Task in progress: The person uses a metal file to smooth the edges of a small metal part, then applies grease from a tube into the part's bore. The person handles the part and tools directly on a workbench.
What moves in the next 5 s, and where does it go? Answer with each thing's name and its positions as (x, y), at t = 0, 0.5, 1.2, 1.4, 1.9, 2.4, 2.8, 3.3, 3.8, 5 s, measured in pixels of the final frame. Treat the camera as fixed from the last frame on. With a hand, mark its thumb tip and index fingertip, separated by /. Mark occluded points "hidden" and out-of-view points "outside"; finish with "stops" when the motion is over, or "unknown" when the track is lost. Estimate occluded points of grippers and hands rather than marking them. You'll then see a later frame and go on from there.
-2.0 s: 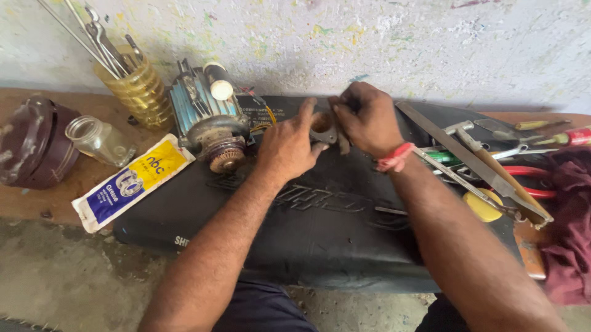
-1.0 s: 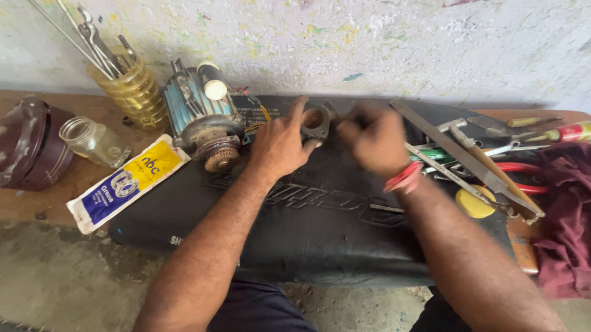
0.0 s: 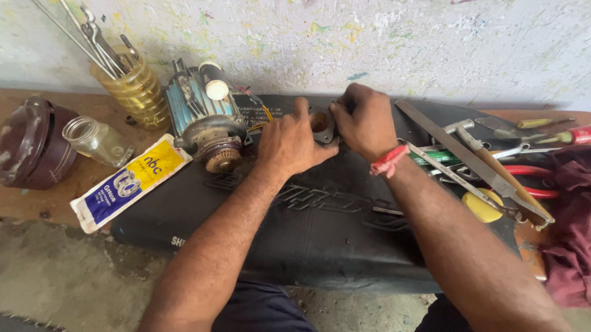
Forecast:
flanged metal pipe part: (321, 125) (326, 129) (324, 127) (323, 127) (324, 127) (323, 128) (325, 129) (332, 137) (321, 122) (336, 147)
short rusty flat strip: (336, 131) (340, 133) (340, 132) (337, 132) (339, 134) (337, 134) (337, 132) (367, 119) (332, 121) (370, 125)
left hand: (334, 149)/(301, 106) (337, 150)/(307, 110) (334, 152)/(304, 109) (336, 150)/(307, 111) (334, 152)/(304, 109) (334, 150)/(305, 110) (336, 153)/(306, 112) (333, 162)/(321, 97) (320, 142)/(303, 102) (327, 175)/(331, 139)
right hand: (334, 107)/(345, 108) (341, 112)/(352, 113) (340, 114)/(350, 116) (338, 111)/(347, 112) (337, 112)/(349, 114) (337, 111)/(348, 112) (336, 110)/(346, 111) (368, 101)/(370, 106) (337, 108)/(348, 113) (371, 107)/(370, 111)

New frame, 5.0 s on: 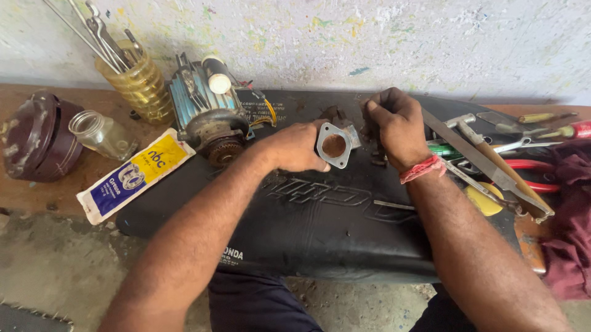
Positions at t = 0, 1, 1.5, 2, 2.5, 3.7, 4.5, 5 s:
flanged metal pipe part: (334, 142) (336, 112) (343, 119) (336, 123) (330, 113) (318, 104) (317, 98) (316, 98)
short rusty flat strip: (368, 120) (391, 112) (372, 115) (364, 121) (346, 123) (341, 125) (345, 128) (337, 116)
left hand: (325, 169)/(330, 134) (321, 141)/(332, 73) (342, 156)/(324, 93) (359, 153)/(336, 107) (344, 127)/(323, 98) (336, 132)/(322, 81) (332, 128)/(320, 81) (333, 127)/(317, 80)
right hand: (369, 101)/(368, 105) (398, 83)/(398, 82) (372, 103)/(371, 103) (353, 111)/(357, 111) (345, 111)/(351, 114) (327, 82)/(327, 93) (328, 93)/(331, 97) (327, 83)/(333, 90)

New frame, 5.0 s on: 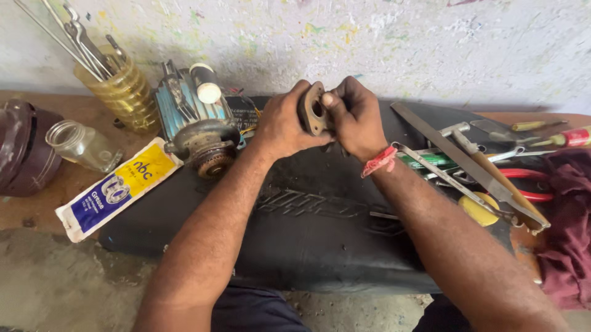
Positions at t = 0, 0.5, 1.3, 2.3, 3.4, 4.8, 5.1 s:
short rusty flat strip: (335, 129) (337, 126) (334, 124) (337, 134) (342, 141) (337, 131) (341, 145)
left hand: (330, 140)/(314, 92) (336, 142)/(317, 94) (337, 145)/(318, 98) (335, 146)/(314, 93) (334, 147)/(319, 96) stops
right hand: (325, 96)/(331, 103) (323, 91)/(330, 100) (325, 91)/(329, 101) (324, 101)/(323, 103) (329, 111)/(326, 113) (323, 92)/(329, 110) (328, 111)/(325, 113)

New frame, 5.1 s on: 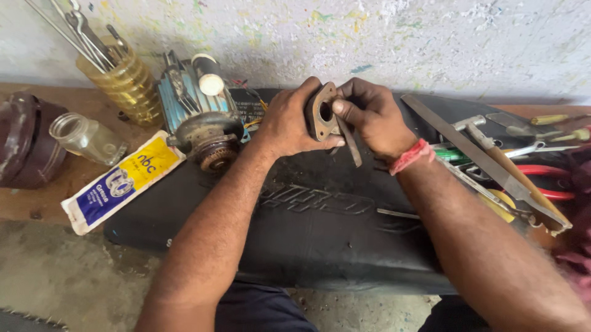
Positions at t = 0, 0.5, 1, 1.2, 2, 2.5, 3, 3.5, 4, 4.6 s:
flanged metal pipe part: (321, 113) (320, 112) (318, 111) (320, 115) (322, 115) (322, 117) (324, 119) (329, 123) (335, 127) (332, 122)
short rusty flat strip: (348, 138) (345, 136) (342, 129) (338, 115) (338, 114) (336, 113) (338, 110) (389, 102) (381, 81) (385, 125)
left hand: (340, 145)/(325, 95) (335, 142)/(325, 92) (335, 138)/(323, 93) (340, 143)/(324, 96) (341, 145)/(328, 99) (339, 146)/(324, 100) (339, 149)/(322, 100) (344, 147)/(323, 103) (349, 148)/(333, 104) (342, 148)/(333, 100)
right hand: (335, 103)/(332, 105) (332, 95)/(332, 102) (332, 88)/(334, 100) (327, 75)/(329, 96) (328, 74)/(331, 96) (328, 75)/(327, 97) (333, 71)/(334, 98) (383, 72)/(390, 66) (374, 85)/(372, 79) (399, 75)/(407, 68)

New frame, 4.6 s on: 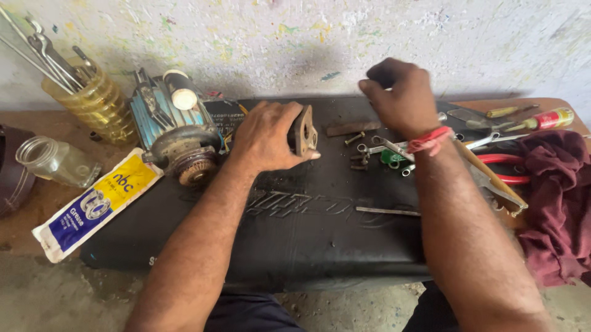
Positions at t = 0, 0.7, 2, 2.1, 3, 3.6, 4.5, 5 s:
long metal file: (473, 168) (473, 168) (473, 168) (473, 168) (473, 168) (473, 168) (426, 135) (420, 140)
wooden-handled hammer: (480, 167) (480, 167) (480, 167) (480, 167) (480, 167) (480, 167) (499, 162) (487, 165)
long ring spanner: (406, 155) (487, 203) (424, 206) (416, 211) stops
left hand: (314, 156)/(301, 110) (322, 148)/(304, 105) stops
right hand: (361, 82)/(368, 76) (391, 167)/(391, 151) (404, 181)/(395, 164) (401, 177)/(391, 155) (474, 156)/(468, 141) (454, 153)/(468, 147) (443, 168)/(435, 173) (419, 188)/(415, 180)

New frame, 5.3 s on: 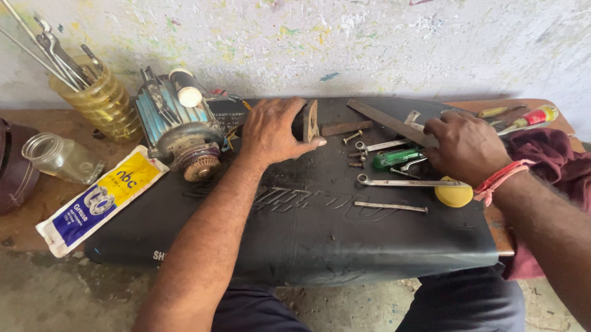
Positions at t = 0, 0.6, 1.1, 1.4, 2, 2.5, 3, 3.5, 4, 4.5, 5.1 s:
flanged metal pipe part: (307, 123) (308, 121) (307, 115) (305, 116) (304, 119) (304, 117) (306, 120) (303, 119) (304, 120) (301, 128) (294, 127)
long metal file: (413, 134) (414, 126) (365, 126) (321, 143) (318, 154) (317, 137) (317, 136) (315, 151) (316, 144) (313, 141) (305, 163)
wooden-handled hammer: (443, 135) (469, 153) stops
left hand: (322, 143)/(303, 103) (322, 147)/(305, 98) (317, 138)/(300, 93) (316, 143)/(299, 94) (308, 141)/(296, 100) (308, 138)/(295, 105) (300, 143)/(296, 105) (306, 141)/(295, 103) (304, 143)/(294, 104) (294, 131)/(288, 121) (300, 134)/(290, 117)
right hand: (430, 145)/(433, 131) (437, 139)/(441, 128) (366, 156)/(368, 133) (319, 159)/(326, 134) (310, 168)/(323, 135) (313, 167)/(324, 127) (312, 158)/(324, 122) (314, 178)/(326, 134) (314, 178)/(323, 134) (308, 158)/(319, 135) (314, 168)/(313, 148)

